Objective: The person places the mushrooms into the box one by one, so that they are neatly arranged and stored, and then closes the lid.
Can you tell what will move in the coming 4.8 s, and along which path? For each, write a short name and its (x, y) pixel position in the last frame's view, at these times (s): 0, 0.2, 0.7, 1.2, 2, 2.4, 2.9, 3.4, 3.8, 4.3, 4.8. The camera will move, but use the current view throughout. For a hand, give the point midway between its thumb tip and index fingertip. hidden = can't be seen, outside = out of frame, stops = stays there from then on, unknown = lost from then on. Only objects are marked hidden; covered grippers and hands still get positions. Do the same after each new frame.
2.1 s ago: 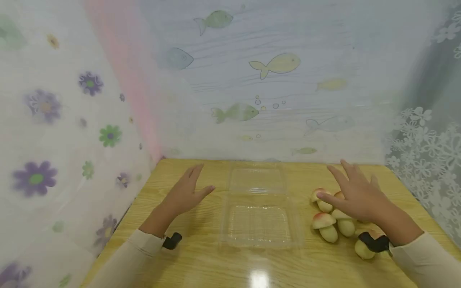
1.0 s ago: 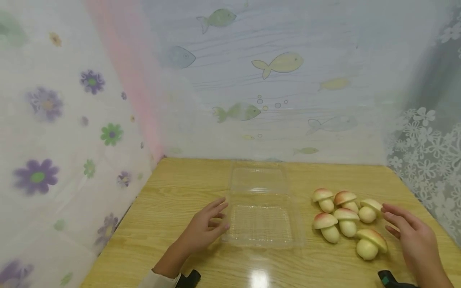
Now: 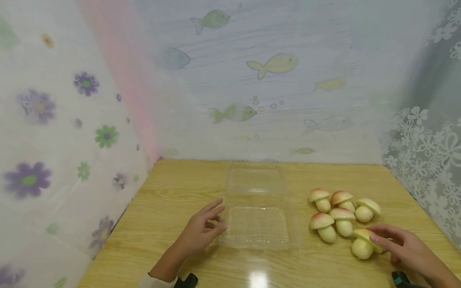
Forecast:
toy mushroom with yellow-orange cap: (365, 243) (364, 243) (362, 238) (360, 234) (366, 224) (356, 212) (331, 200) (308, 191) (287, 188) (271, 191) (259, 196)
right hand: (366, 229) (365, 230) (364, 228) (362, 222) (367, 213) (355, 202) (331, 191) (306, 185) (285, 184) (269, 186) (258, 191)

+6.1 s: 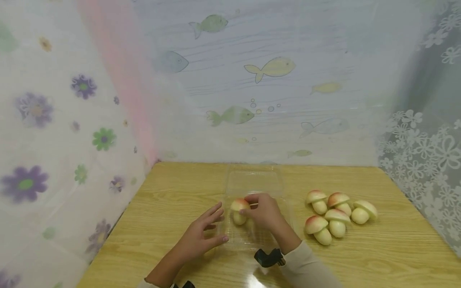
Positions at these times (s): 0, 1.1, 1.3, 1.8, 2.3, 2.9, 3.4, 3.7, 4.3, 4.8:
right hand: (239, 205) (237, 207) (237, 207) (237, 206) (237, 207) (238, 206) (241, 203) (251, 200) (272, 199) (293, 199)

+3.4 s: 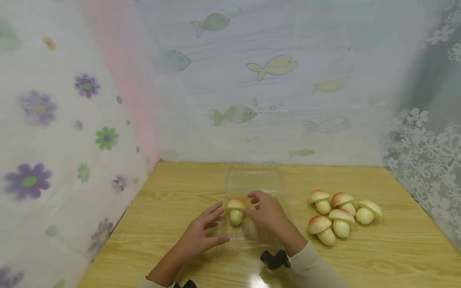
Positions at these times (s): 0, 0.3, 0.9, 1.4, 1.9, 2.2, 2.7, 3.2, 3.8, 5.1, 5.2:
toy mushroom with pale pink-tipped cap: (341, 222) (341, 222) (341, 222) (341, 222) (341, 222) (341, 222) (341, 222) (341, 222) (341, 222) (340, 206) (339, 204)
right hand: (243, 203) (254, 199) (274, 198) (295, 198) (320, 202) (333, 204) (342, 207) (340, 211) (339, 213) (338, 198) (337, 196)

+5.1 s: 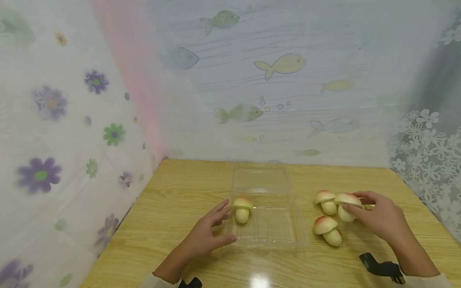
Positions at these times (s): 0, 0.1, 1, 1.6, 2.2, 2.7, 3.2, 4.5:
toy mushroom with pale pink-tipped cap: (348, 206) (346, 205) (328, 193) (314, 181) (297, 178) (278, 191) (269, 200) (264, 210)
right hand: (346, 198) (344, 197) (325, 185) (313, 174) (295, 173) (276, 185) (268, 195) (264, 205)

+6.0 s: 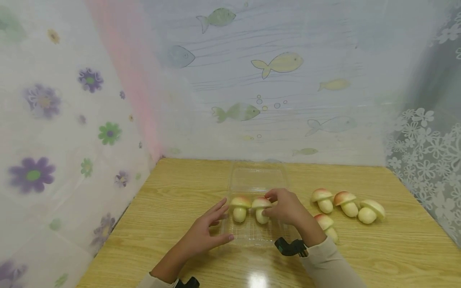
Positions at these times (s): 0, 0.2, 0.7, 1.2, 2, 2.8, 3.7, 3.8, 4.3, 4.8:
right hand: (261, 205) (261, 204) (263, 202) (274, 200) (300, 203) (325, 208) (320, 213) (318, 214) (316, 219) (316, 214)

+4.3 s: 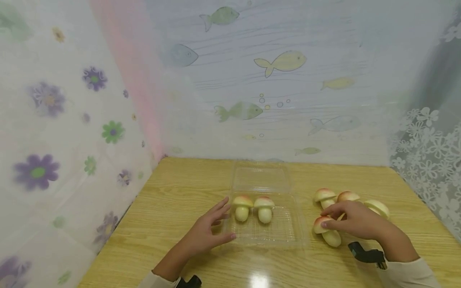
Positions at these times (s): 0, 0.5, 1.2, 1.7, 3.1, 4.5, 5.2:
toy mushroom with red-topped cap: (327, 230) (326, 226) (323, 206) (313, 193) (288, 200) (282, 207) (282, 208)
right hand: (319, 220) (319, 214) (317, 195) (311, 183) (284, 190) (279, 199) (281, 205)

